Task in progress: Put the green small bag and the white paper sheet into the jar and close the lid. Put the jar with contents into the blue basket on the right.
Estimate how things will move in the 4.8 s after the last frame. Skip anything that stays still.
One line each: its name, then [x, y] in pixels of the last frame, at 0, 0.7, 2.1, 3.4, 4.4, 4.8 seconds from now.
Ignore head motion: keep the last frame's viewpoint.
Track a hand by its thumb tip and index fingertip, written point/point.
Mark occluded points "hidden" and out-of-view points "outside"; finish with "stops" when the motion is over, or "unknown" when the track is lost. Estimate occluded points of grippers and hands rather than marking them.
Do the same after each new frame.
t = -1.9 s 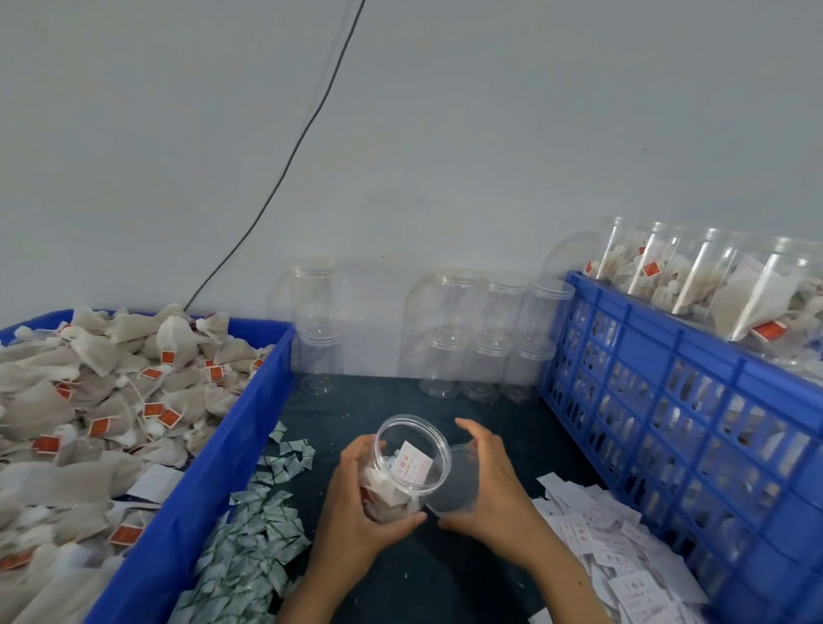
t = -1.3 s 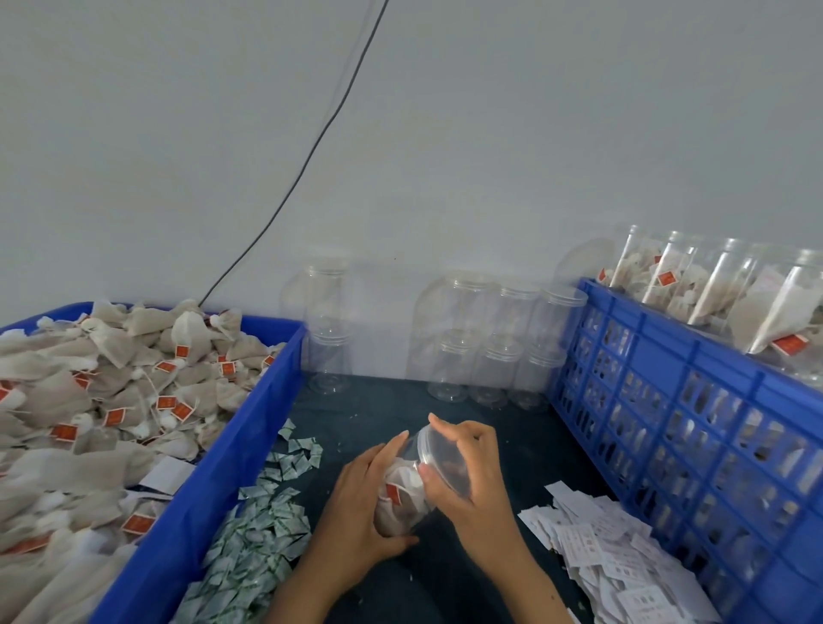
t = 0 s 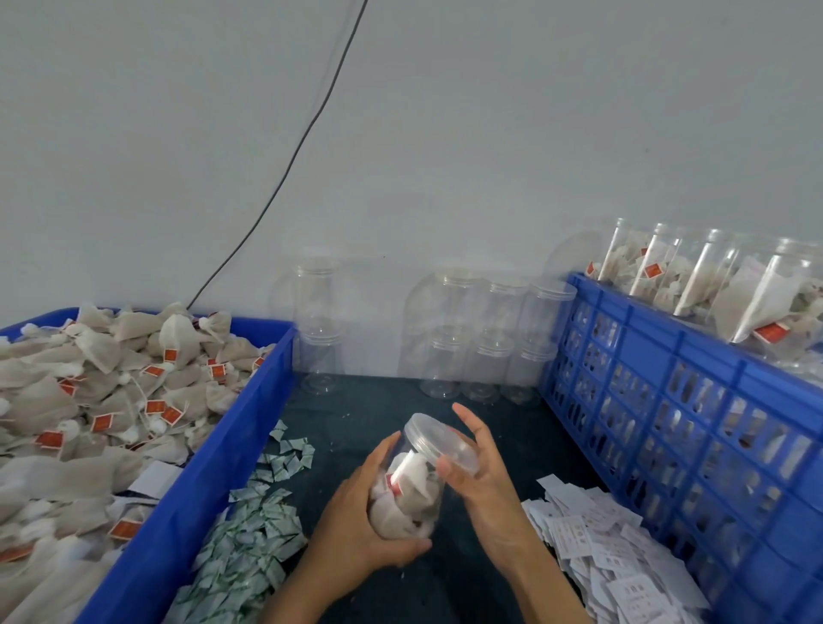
clear plastic jar: [414, 486] [420, 486] outside outside hidden hidden
clear round lid: [442, 443] [444, 440] outside outside hidden hidden
left hand: [432, 550]/[402, 434] [442, 540]/[400, 429] outside outside [400, 368]/[413, 349] [442, 330]/[419, 299]
right hand: [420, 466]/[444, 406] [420, 462]/[458, 400] outside outside [473, 345]/[477, 326] [468, 330]/[476, 310]

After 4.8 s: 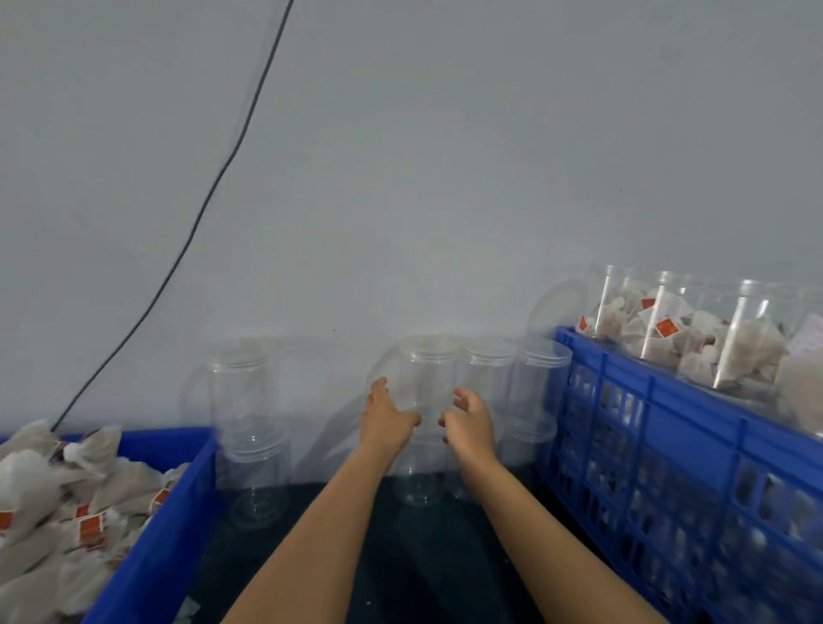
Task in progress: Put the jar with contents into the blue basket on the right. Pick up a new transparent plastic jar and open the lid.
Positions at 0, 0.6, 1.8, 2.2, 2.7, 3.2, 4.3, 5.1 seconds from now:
clear plastic jar: [428, 385] [387, 410] outside outside outside outside outside outside
clear round lid: [430, 346] [386, 366] outside outside outside outside outside outside
left hand: [415, 418]/[383, 378] [416, 459]/[363, 408] outside outside outside outside outside outside/[172, 607]
right hand: [449, 416]/[455, 387] [436, 407]/[430, 387] outside/[435, 600] outside/[476, 595] outside/[450, 606] outside outside outside

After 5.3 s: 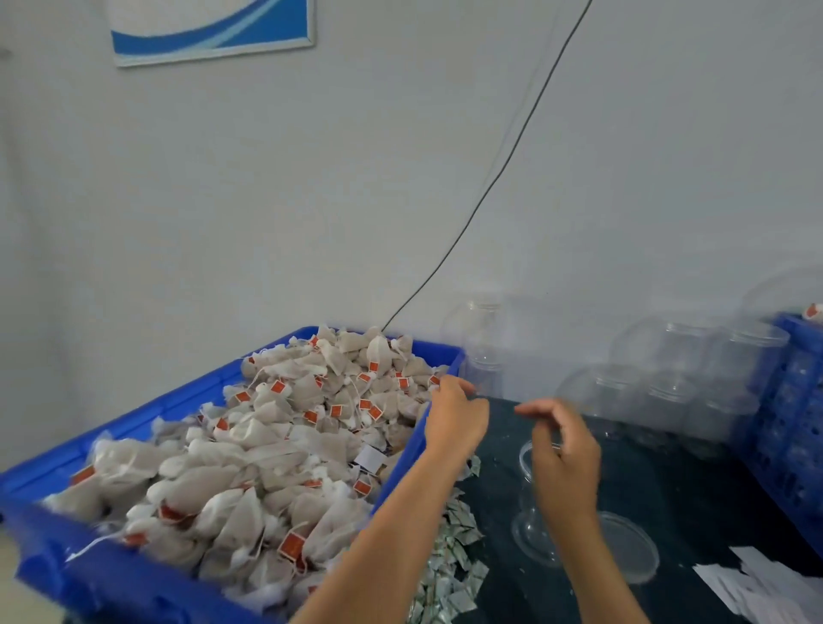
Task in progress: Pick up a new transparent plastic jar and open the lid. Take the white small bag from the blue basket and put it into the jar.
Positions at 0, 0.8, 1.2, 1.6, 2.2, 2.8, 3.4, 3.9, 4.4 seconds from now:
bunch of white tea bags: hidden hidden hidden hidden [405, 377] [426, 370] [415, 354] [429, 360] [412, 368]
left hand: [474, 403]/[475, 388] [363, 413]/[373, 399] [411, 415]/[416, 390] [394, 384]/[400, 377] [410, 392]/[398, 367] [417, 396]/[421, 394] [401, 327]/[404, 330] [395, 418]/[394, 382] [380, 348]/[388, 359]
right hand: [537, 424]/[516, 411] [412, 410]/[417, 386] [409, 430]/[429, 378] [421, 399]/[423, 372] [416, 357]/[413, 368] [437, 356]/[440, 342] [398, 349]/[408, 353] [426, 346]/[430, 351] [408, 358]/[417, 359]

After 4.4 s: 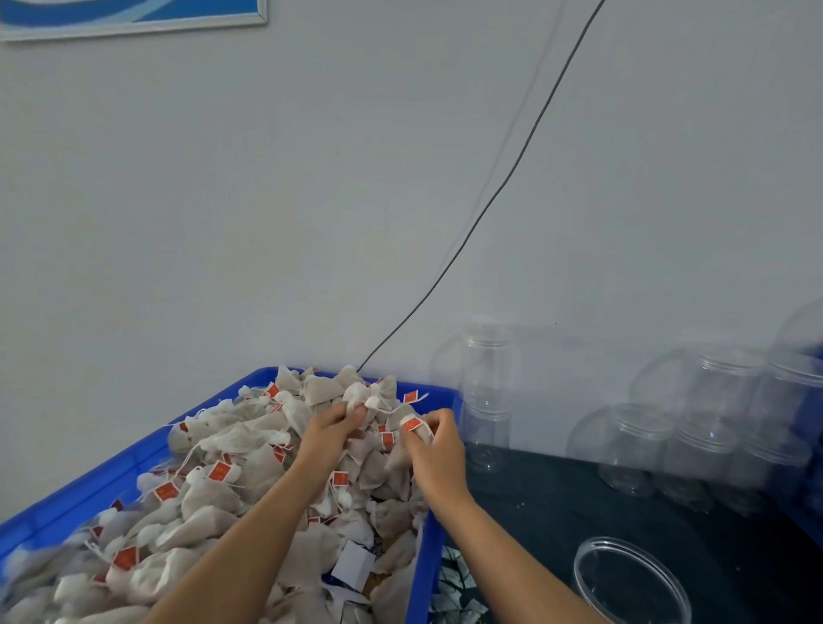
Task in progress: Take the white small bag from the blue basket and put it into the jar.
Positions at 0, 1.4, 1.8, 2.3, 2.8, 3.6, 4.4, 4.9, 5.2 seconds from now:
bunch of white tea bags: [406, 435] [384, 459] [384, 467] [391, 466] [388, 461] [395, 447] [784, 550] [748, 529] [739, 544]
white tea bag: hidden hidden hidden hidden hidden [381, 398] outside outside outside
left hand: [361, 406]/[372, 419] [342, 436]/[343, 435] [384, 414]/[380, 412] [338, 416]/[346, 406] [352, 434]/[344, 417] [381, 367]/[374, 378] [631, 444]/[620, 451] [661, 544]/[635, 542] [609, 508]/[642, 511]
right hand: [401, 421]/[412, 422] [381, 436]/[386, 450] [378, 438]/[397, 423] [383, 444]/[389, 459] [382, 442]/[388, 440] [398, 419]/[404, 430] [752, 500]/[756, 503] [727, 485]/[721, 479] [730, 506]/[698, 489]

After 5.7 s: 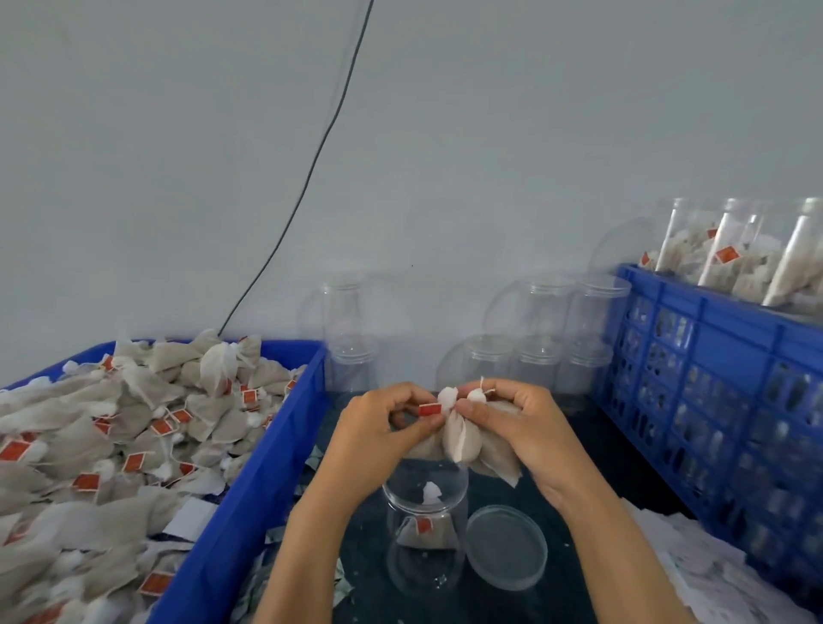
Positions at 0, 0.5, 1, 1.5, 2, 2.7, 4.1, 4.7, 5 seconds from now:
bunch of white tea bags: [473, 437] [482, 429] [471, 440] [471, 430] [445, 448] [487, 407] [431, 511] stops
small green packet: hidden hidden hidden hidden hidden hidden [343, 476] [372, 409] [438, 447]
left hand: [446, 418]/[447, 407] [444, 426]/[444, 412] [427, 421]/[417, 406] [449, 441]/[440, 390] [437, 432]/[433, 426] [428, 448]/[418, 467] [357, 476]/[342, 452] [369, 414]/[372, 405] [439, 441]/[420, 436]
right hand: [452, 403]/[450, 395] [463, 394]/[464, 396] [444, 395]/[447, 396] [470, 377]/[461, 377] [446, 405]/[437, 409] [504, 365]/[492, 369] [463, 425]/[416, 433] [530, 403]/[491, 400] [558, 403]/[520, 397]

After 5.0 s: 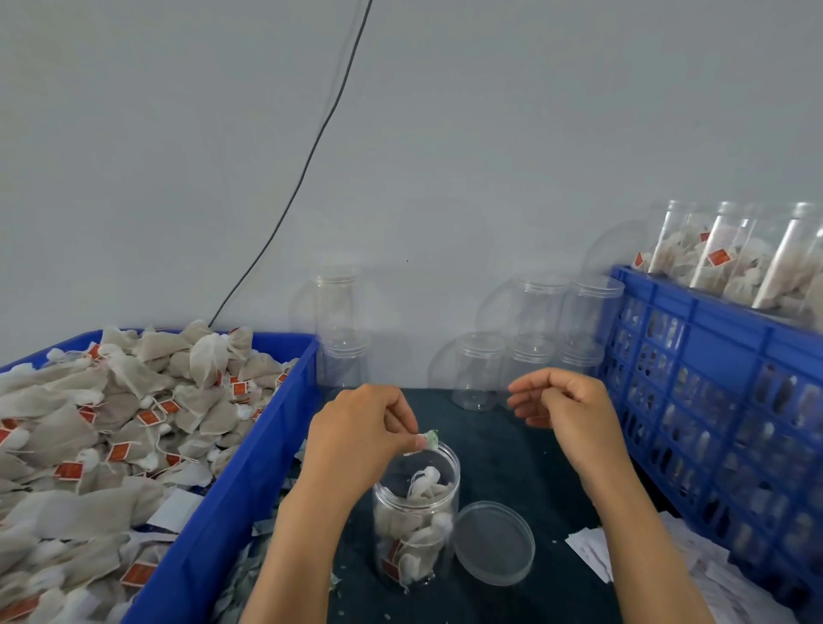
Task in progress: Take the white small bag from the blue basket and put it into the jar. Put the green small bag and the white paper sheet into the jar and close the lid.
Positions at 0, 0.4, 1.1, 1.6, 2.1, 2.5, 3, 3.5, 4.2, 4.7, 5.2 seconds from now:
clear plastic jar: [415, 515] [415, 515] [415, 515] [415, 515] [415, 515] [415, 515] [415, 515] [432, 495] [465, 438] [477, 460] [477, 433]
clear round lid: [492, 543] [492, 543] [492, 543] [492, 543] [492, 543] [492, 543] [492, 543] [507, 543] [480, 356] [502, 374] [500, 369]
bunch of white tea bags: [419, 504] [419, 504] [419, 504] [419, 504] [419, 504] [419, 504] [419, 504] [433, 501] [466, 445] [475, 474] [472, 426]
white tea bag: [408, 558] [408, 558] [408, 558] [408, 558] [408, 558] [408, 558] [408, 558] [425, 537] [453, 482] [451, 504] [463, 482]
small green packet: [428, 440] [400, 476] [400, 476] [400, 476] [400, 476] [400, 476] [400, 476] [413, 462] [437, 439] [462, 414] hidden
white paper slip: hidden hidden [607, 506] [599, 475] [428, 428] [429, 478] [428, 479] [439, 468] [487, 412] [502, 429] hidden
left hand: [430, 435]/[410, 430] [433, 426]/[408, 406] [448, 524]/[439, 410] [446, 521]/[435, 400] [445, 522]/[415, 378] [442, 519]/[420, 382] [362, 509]/[359, 421] [441, 521]/[431, 448] [497, 429]/[469, 371] [498, 436]/[501, 415] [523, 443]/[462, 376]
right hand: [550, 399]/[511, 393] [597, 415]/[563, 408] [597, 507]/[619, 500] [619, 464]/[609, 475] [442, 420]/[441, 423] [429, 448]/[409, 444] [488, 440]/[439, 434] [486, 586]/[472, 484] [493, 367]/[488, 366] [521, 386]/[480, 371] [492, 370]/[477, 359]

